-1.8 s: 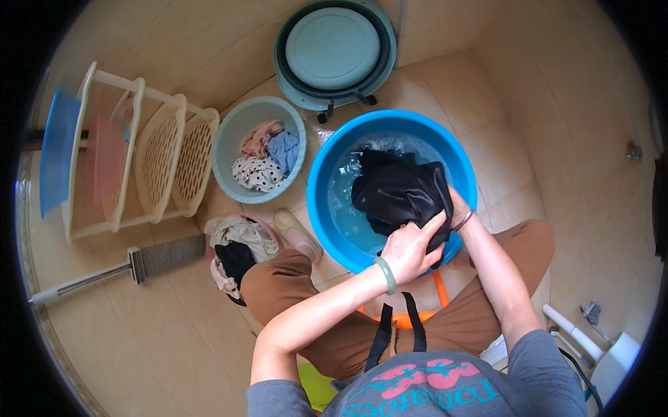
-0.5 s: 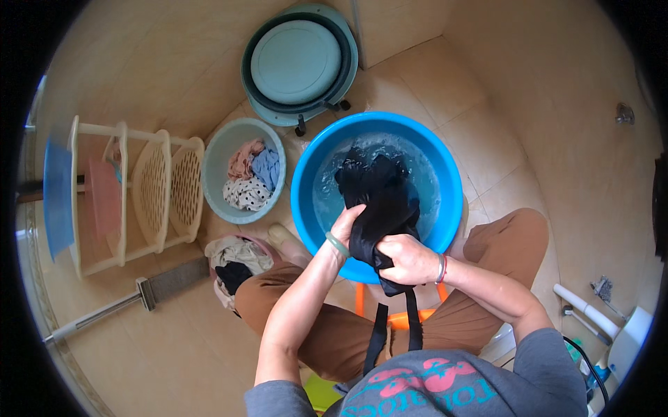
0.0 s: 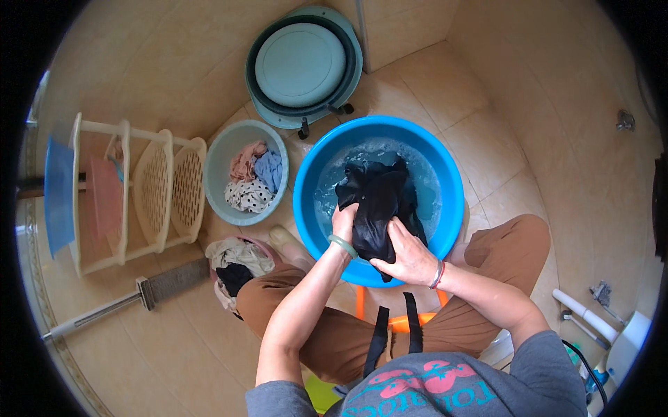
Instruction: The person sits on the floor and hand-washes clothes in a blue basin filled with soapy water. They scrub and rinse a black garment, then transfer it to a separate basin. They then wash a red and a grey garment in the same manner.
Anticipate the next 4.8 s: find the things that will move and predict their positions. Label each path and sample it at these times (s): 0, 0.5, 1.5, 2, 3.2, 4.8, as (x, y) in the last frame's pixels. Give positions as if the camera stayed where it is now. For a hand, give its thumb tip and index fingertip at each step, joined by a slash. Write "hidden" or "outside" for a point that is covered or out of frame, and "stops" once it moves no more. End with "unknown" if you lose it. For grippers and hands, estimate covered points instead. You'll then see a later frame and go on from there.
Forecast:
black garment: (377, 208) (385, 214) (369, 198) (369, 200) (354, 190) (352, 218)
left hand: (359, 205)/(361, 195) (377, 223)/(378, 205) (333, 224)/(327, 206) (375, 209)/(374, 191) (331, 192)/(353, 184) (358, 204)/(357, 201)
right hand: (373, 262)/(381, 220) (420, 177)/(415, 189) (410, 186)/(427, 163) (386, 195)/(380, 172) (349, 210)/(352, 206) (377, 200)/(376, 185)

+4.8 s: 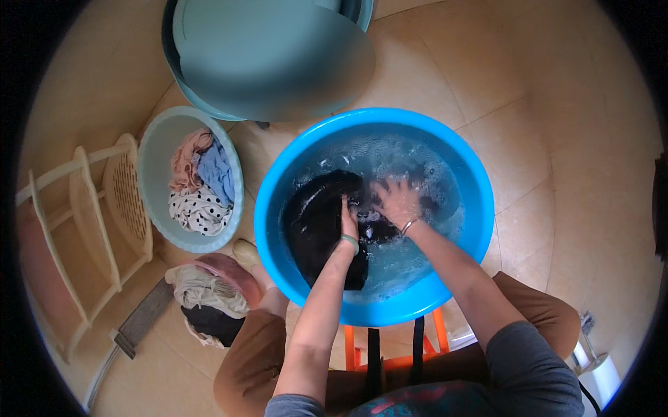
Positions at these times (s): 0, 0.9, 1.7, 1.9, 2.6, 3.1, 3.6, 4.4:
black garment: (339, 221) (360, 236) (366, 211) (364, 203) (352, 196) (377, 236) (382, 215) (371, 201)
left hand: (346, 199)/(345, 192) (340, 227)/(365, 227) (347, 223)/(350, 212) (364, 202)/(346, 194) (357, 199)/(356, 187) (349, 237)/(376, 233) (336, 233)/(349, 221) (358, 196)/(346, 185)
right hand: (374, 205)/(374, 183) (330, 330)/(336, 321) (412, 191)/(416, 194) (399, 214)/(405, 187) (389, 201)/(397, 191) (328, 345)/(336, 335) (359, 243)/(369, 246) (381, 206)/(386, 194)

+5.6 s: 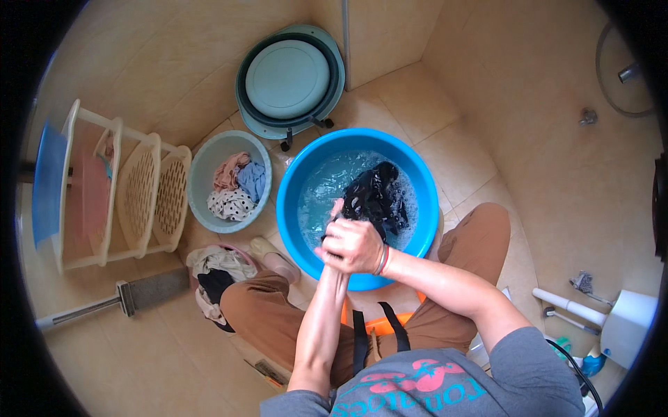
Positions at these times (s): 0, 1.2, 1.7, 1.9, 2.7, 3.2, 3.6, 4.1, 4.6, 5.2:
black garment: (373, 204) (376, 209) (366, 223) (356, 221) (357, 225) (350, 226) (353, 223) (353, 222) (350, 221) (356, 217)
left hand: (328, 216)/(344, 210) (345, 219)/(351, 212) (352, 215)/(363, 214) (339, 219)/(349, 228) (351, 222)/(361, 220) (346, 220)/(358, 223) (352, 220)/(364, 223) (354, 218)/(363, 223) (347, 215)/(357, 224) (373, 207)/(376, 227)
right hand: (321, 253)/(335, 250) (396, 186)/(388, 181) (361, 201)/(369, 211) (341, 246)/(351, 247) (359, 207)/(366, 213) (351, 214)/(358, 215) (360, 207)/(367, 211) (361, 206)/(367, 211) (356, 209)/(363, 214) (376, 181)/(380, 190)

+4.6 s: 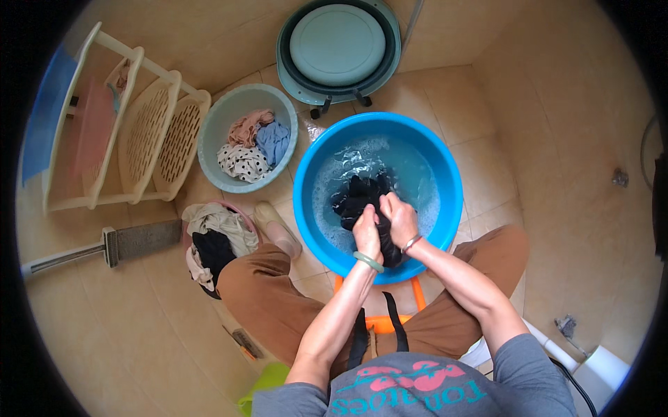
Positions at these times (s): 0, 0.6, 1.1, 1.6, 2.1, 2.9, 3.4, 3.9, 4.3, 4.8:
black garment: (371, 211) (378, 208) (410, 213) (379, 199) (363, 201) (362, 202) (366, 199) (378, 202) (363, 201) (361, 205)
left hand: (368, 204)/(378, 215) (409, 206)/(407, 227) (447, 250)/(424, 263) (356, 192)/(349, 187) (358, 174)/(380, 175) (373, 204)/(377, 207) (374, 196)/(372, 184) (353, 180)/(392, 178) (363, 200)/(364, 190) (363, 211)/(366, 207)
right hand: (382, 200)/(386, 206) (405, 174)/(402, 184) (428, 168)/(394, 171) (428, 160)/(421, 160) (379, 220)/(376, 207) (387, 191)/(389, 195) (386, 196)/(389, 187) (410, 191)/(395, 187) (359, 238)/(362, 221) (367, 223)/(370, 212)

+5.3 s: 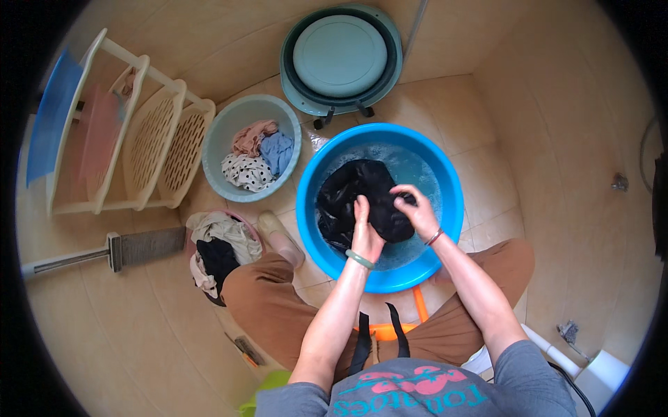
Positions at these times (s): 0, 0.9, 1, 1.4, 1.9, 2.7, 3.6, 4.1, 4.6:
black garment: (364, 203) (369, 209) (364, 210) (370, 214) (381, 224) (390, 222) (411, 194) (385, 202) (375, 212)
left hand: (357, 200)/(380, 192) (375, 222)/(380, 220) (369, 226)/(373, 222) (402, 221)/(390, 207) (418, 271)/(439, 260) (415, 278)/(436, 267) (372, 233)/(378, 229) (365, 180)/(367, 183) (377, 213)/(378, 188)
right hand: (396, 201)/(394, 193) (367, 237)/(372, 233) (356, 248)/(360, 247) (414, 187)/(412, 195) (397, 228)/(406, 219) (409, 210)/(426, 208) (460, 188)/(448, 168) (403, 210)/(389, 179) (395, 209)/(392, 186)

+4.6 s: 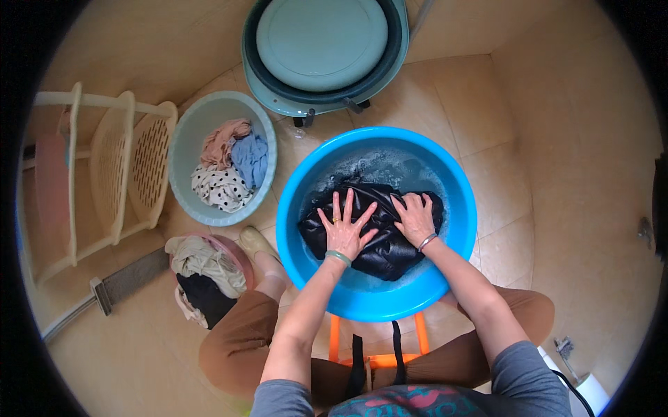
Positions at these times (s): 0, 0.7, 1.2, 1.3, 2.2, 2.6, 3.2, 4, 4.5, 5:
black garment: (373, 229) (370, 233) (372, 207) (374, 205) (387, 267) (368, 214) (359, 233) (369, 211) (407, 229) (484, 362)
left hand: (376, 231)/(376, 204) (362, 201)/(352, 195) (356, 180)/(347, 161) (344, 178)/(342, 162) (355, 226)/(365, 217) (348, 233)/(339, 214) (373, 213)/(369, 200) (372, 176)/(368, 166) (368, 164)/(408, 173) (464, 356)/(388, 245)
right hand: (396, 223)/(393, 197) (388, 199)/(392, 196) (390, 182)/(392, 163) (400, 192)/(397, 171) (456, 322)/(432, 321) (385, 236)/(377, 219) (370, 225)/(370, 202) (390, 187)/(383, 168) (435, 249)/(427, 223) unknown

